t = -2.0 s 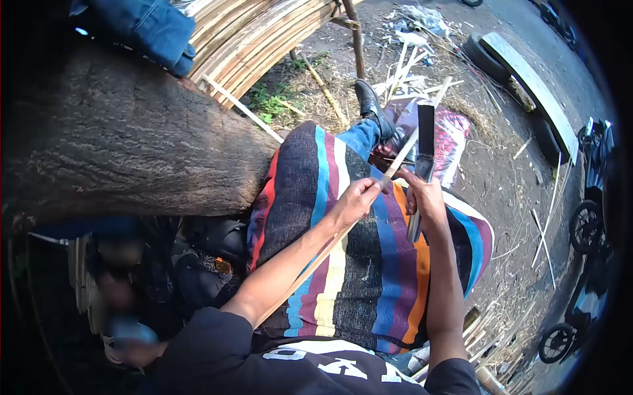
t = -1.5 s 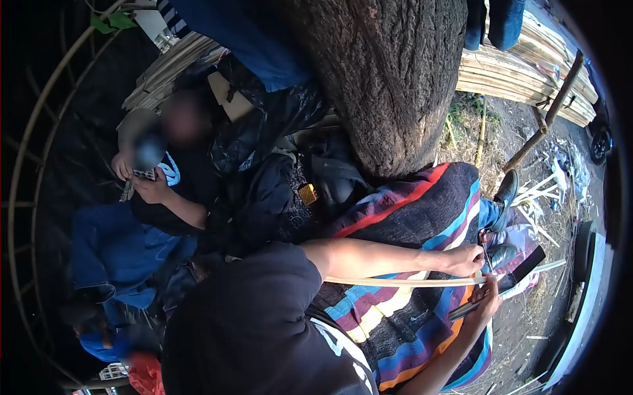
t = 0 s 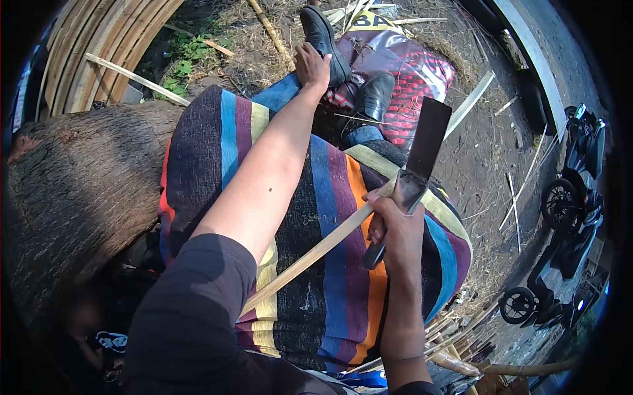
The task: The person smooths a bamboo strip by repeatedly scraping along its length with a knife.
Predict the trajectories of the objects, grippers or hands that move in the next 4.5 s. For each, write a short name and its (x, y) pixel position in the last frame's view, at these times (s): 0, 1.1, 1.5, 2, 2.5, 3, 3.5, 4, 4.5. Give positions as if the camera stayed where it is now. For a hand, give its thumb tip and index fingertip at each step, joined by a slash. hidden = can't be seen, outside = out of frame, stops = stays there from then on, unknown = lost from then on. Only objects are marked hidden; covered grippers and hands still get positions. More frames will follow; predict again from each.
long pale bamboo strip: (354, 221) (354, 227) (351, 226) (353, 224) (351, 224) (356, 222) (357, 221) (357, 222) (325, 242)
broad dark-bladed knife: (412, 180) (412, 184) (410, 181) (408, 183) (408, 182) (412, 181) (412, 181) (414, 182) (403, 189)
left hand: (329, 55)/(308, 48) (276, 58)/(268, 56) (313, 52)/(306, 49) (297, 53)/(295, 54) (325, 66)/(318, 62) (311, 55)/(309, 56) (327, 61)/(328, 53) (300, 46)/(301, 45) (266, 59)/(257, 36)
right hand: (376, 195)/(373, 199) (380, 198)/(379, 205) (377, 197)/(375, 205) (379, 198)/(377, 205) (378, 196)/(377, 205) (383, 194)/(377, 201) (381, 194)/(381, 202) (384, 194)/(382, 201) (374, 197)/(373, 212)

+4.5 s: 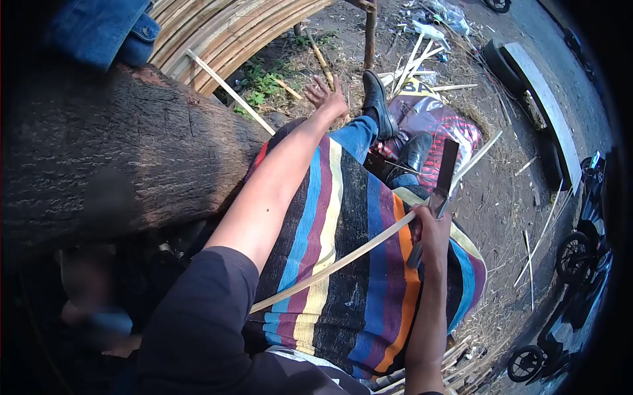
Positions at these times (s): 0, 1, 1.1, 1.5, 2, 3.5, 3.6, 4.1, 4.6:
long pale bamboo strip: (381, 238) (331, 259) (342, 264) (341, 250) (323, 252) (394, 267) (408, 263) (434, 248) (441, 244)
broad dark-bladed knife: (438, 199) (435, 220) (436, 221) (426, 223) (470, 220) (478, 237) (483, 239) (489, 231) (489, 230)
left hand: (341, 107)/(335, 86) (381, 222)/(386, 228) (386, 218)/(392, 228) (380, 212)/(390, 221) (362, 198)/(370, 211) (408, 155)/(406, 150) (401, 156)/(401, 152) (412, 182)/(418, 172) (418, 179)/(418, 179)
right hand: (419, 205)/(418, 217) (424, 215)/(410, 220) (426, 218)/(413, 221) (438, 222)/(414, 223) (483, 228)/(451, 231) (449, 234)/(452, 246) (455, 235)/(457, 246) (464, 231)/(461, 242) (465, 230)/(462, 243)

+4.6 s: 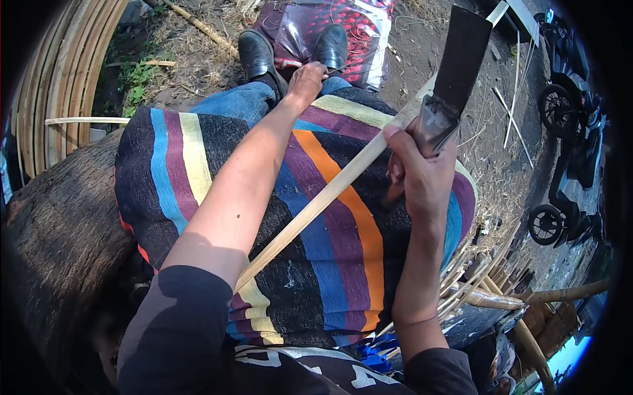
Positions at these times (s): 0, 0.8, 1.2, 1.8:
long pale bamboo strip: (358, 164) (354, 169) (352, 171) (347, 177)
left hand: (326, 73)/(327, 73) (309, 85)/(312, 73) (310, 86)/(314, 81) (287, 121)/(283, 118)

